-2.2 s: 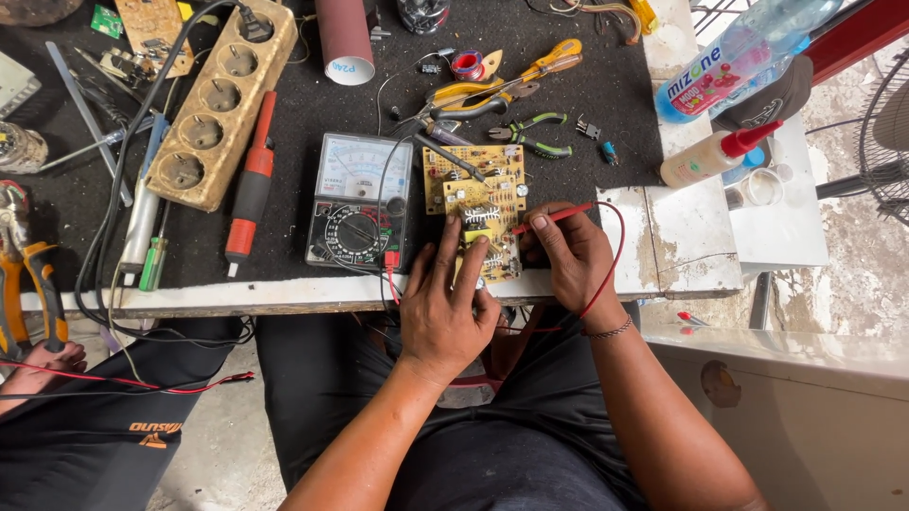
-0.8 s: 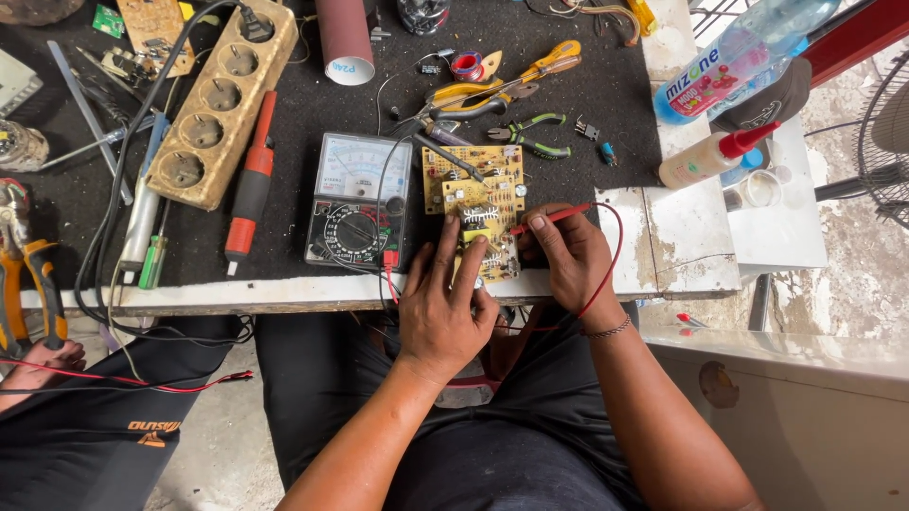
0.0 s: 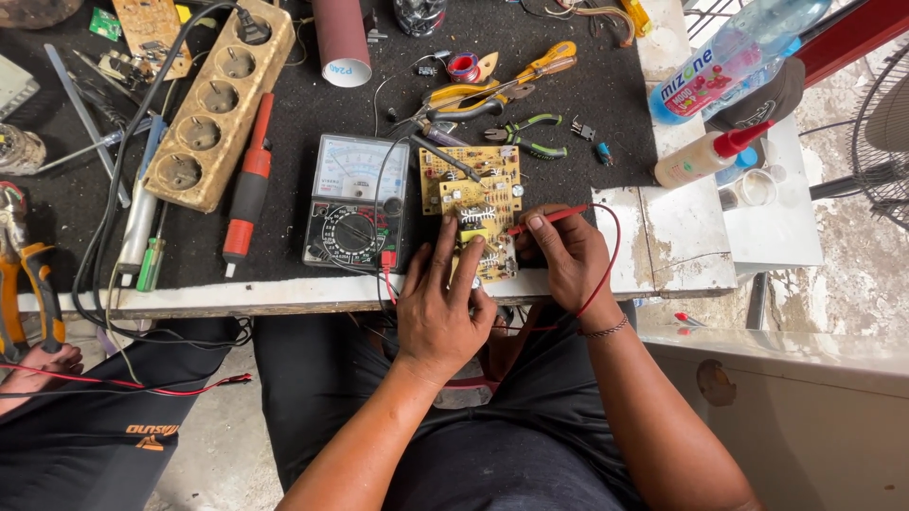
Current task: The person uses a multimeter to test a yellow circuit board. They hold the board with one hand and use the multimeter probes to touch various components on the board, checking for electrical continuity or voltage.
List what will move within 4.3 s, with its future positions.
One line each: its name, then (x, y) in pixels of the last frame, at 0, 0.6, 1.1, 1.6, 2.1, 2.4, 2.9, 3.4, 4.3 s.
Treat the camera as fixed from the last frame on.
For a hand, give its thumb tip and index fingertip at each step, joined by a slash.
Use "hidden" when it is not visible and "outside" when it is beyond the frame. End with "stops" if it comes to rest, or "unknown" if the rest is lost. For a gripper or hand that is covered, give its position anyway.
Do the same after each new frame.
red multimeter probe: (554, 217) (566, 213) (546, 235) (541, 248) (565, 228) (545, 228) stops
right hand: (531, 217)/(522, 222) (553, 209)/(542, 207) (512, 248)/(516, 234) (504, 249)/(507, 243) (566, 224)/(548, 198) (528, 220)/(523, 206) stops

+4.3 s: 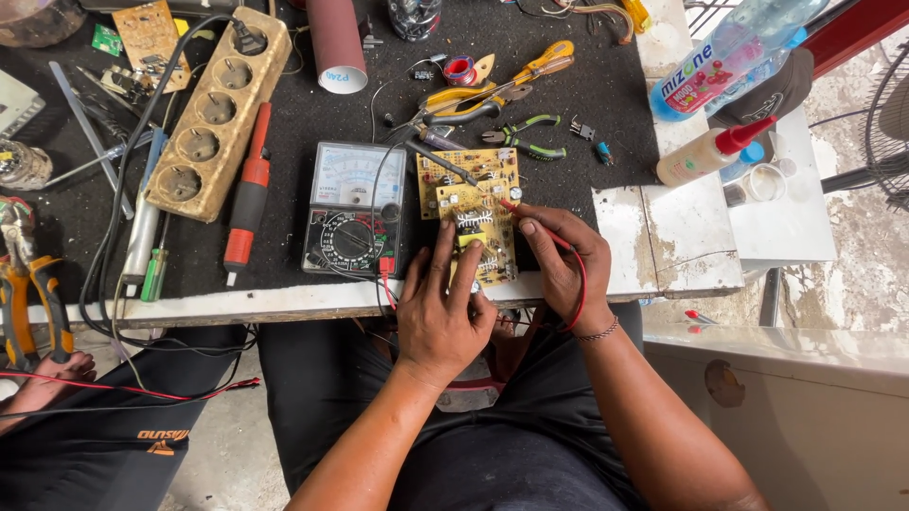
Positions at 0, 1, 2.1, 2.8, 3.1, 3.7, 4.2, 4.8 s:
red multimeter probe: (540, 226) (515, 216) (544, 195) (542, 221) (537, 222) stops
right hand: (527, 220)/(519, 209) (512, 227)/(497, 211) (543, 208)/(524, 179) (531, 220)/(527, 200) (526, 218)/(520, 202) (522, 219)/(514, 206) stops

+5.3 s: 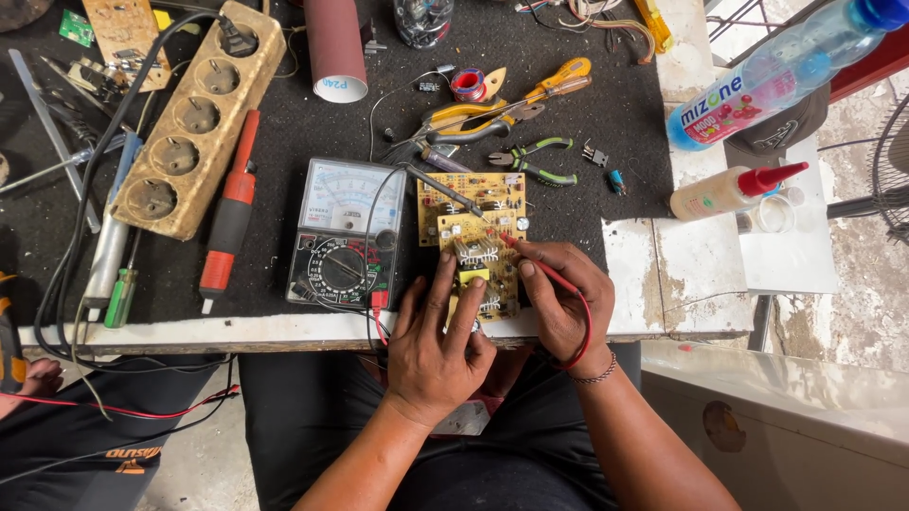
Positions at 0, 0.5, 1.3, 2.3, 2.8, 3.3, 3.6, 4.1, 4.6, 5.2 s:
red multimeter probe: (540, 264) (539, 265) (538, 266) (563, 252) (536, 224) (525, 226) (527, 228) (527, 229) outside (559, 273)
right hand: (529, 261)/(520, 246) (528, 263)/(519, 247) (527, 261)/(519, 246) (549, 254)/(547, 234) (505, 244)/(508, 217) (490, 240)/(494, 219) (491, 238)/(496, 224) (496, 241)/(501, 224) (902, 244)/(906, 227) (547, 277)/(544, 257)

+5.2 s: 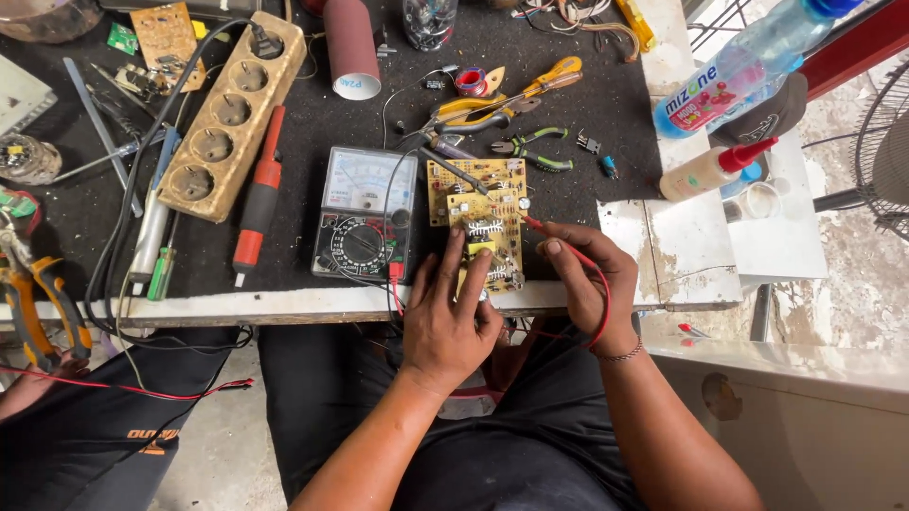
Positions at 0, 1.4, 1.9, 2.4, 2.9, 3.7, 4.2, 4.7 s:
red multimeter probe: (560, 241) (565, 253) (560, 259) (557, 257) (554, 257) (561, 256) (560, 252) (580, 231)
right hand: (549, 244)/(545, 227) (556, 250)/(551, 239) (547, 256)/(543, 245) (543, 254)/(540, 244) (542, 255)/(537, 245) (553, 256)/(548, 246) (552, 256)/(547, 239) (571, 238)/(566, 213)

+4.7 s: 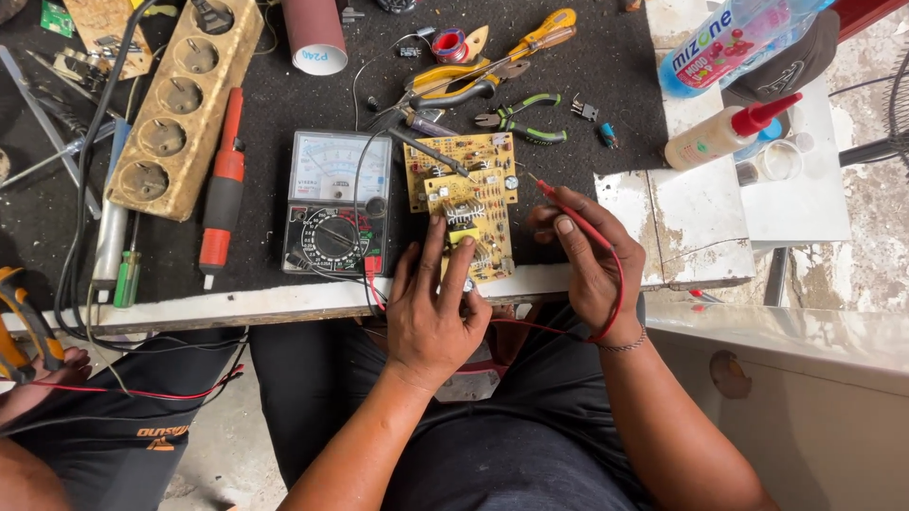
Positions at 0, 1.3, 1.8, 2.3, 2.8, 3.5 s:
right hand: (562, 222)/(557, 194) (548, 222)/(541, 207) (546, 223)/(539, 208) (546, 222)/(537, 208) (543, 222)/(536, 209) (552, 222)/(546, 209)

